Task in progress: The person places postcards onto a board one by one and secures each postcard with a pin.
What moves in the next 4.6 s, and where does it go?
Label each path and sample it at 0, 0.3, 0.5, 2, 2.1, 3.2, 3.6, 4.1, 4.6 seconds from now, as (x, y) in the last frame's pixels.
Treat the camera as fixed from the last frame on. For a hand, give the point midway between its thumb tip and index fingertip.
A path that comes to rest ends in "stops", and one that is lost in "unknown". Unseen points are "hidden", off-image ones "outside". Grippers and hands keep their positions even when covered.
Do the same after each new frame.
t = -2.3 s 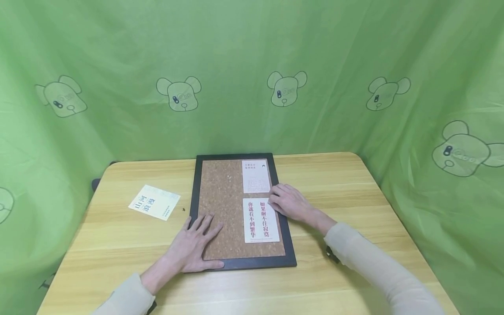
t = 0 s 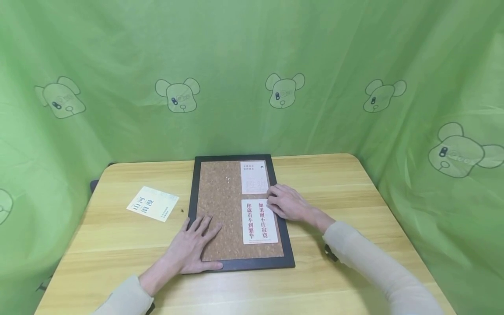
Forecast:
right hand: (281, 205) (281, 205) (281, 205) (285, 209) (285, 209) (284, 220) stops

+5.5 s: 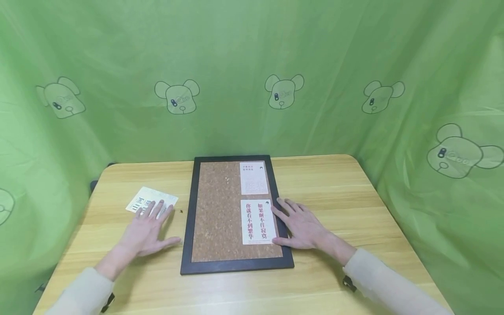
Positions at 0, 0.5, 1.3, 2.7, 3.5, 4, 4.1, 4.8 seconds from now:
left hand: (190, 221) (177, 211) (174, 203) (170, 206) (174, 201) (174, 204) stops

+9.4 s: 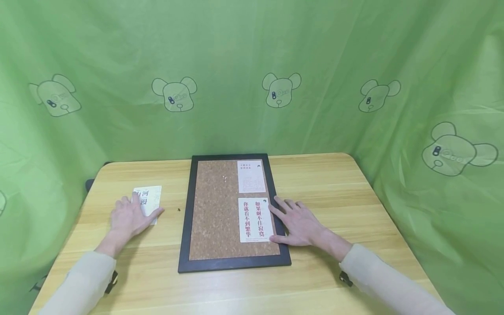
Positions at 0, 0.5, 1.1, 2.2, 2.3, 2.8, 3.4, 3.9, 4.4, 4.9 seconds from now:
left hand: (164, 202) (161, 203) (161, 206) (156, 203) (156, 203) (152, 204) stops

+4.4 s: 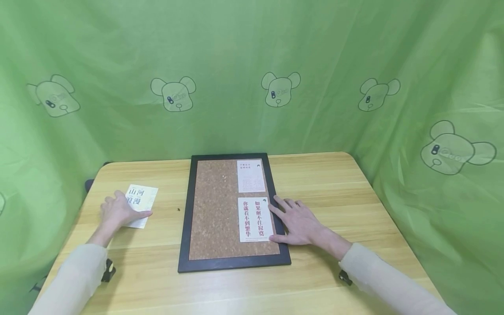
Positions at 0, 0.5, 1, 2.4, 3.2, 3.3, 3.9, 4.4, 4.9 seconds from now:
white postcard with four large dark Chinese characters: (138, 206) (138, 205) (139, 204) (145, 201) (151, 201) (151, 201) (153, 201) (159, 202) (166, 202)
left hand: (150, 206) (152, 205) (151, 202) (154, 194) (158, 189) (159, 189) (163, 189) (170, 189) (178, 188)

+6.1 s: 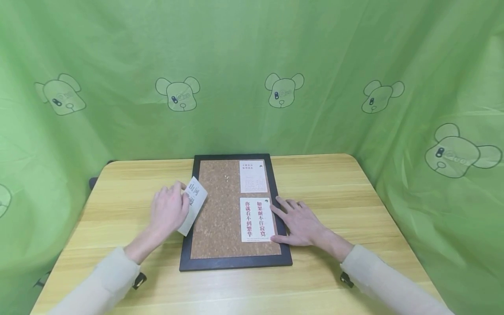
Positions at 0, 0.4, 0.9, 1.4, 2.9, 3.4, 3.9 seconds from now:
white postcard with four large dark Chinese characters: (191, 206) (195, 208) (199, 208) (204, 209) (200, 212) stops
left hand: (199, 190) (202, 192) (206, 192) (211, 192) (204, 197) (204, 199) (208, 204)

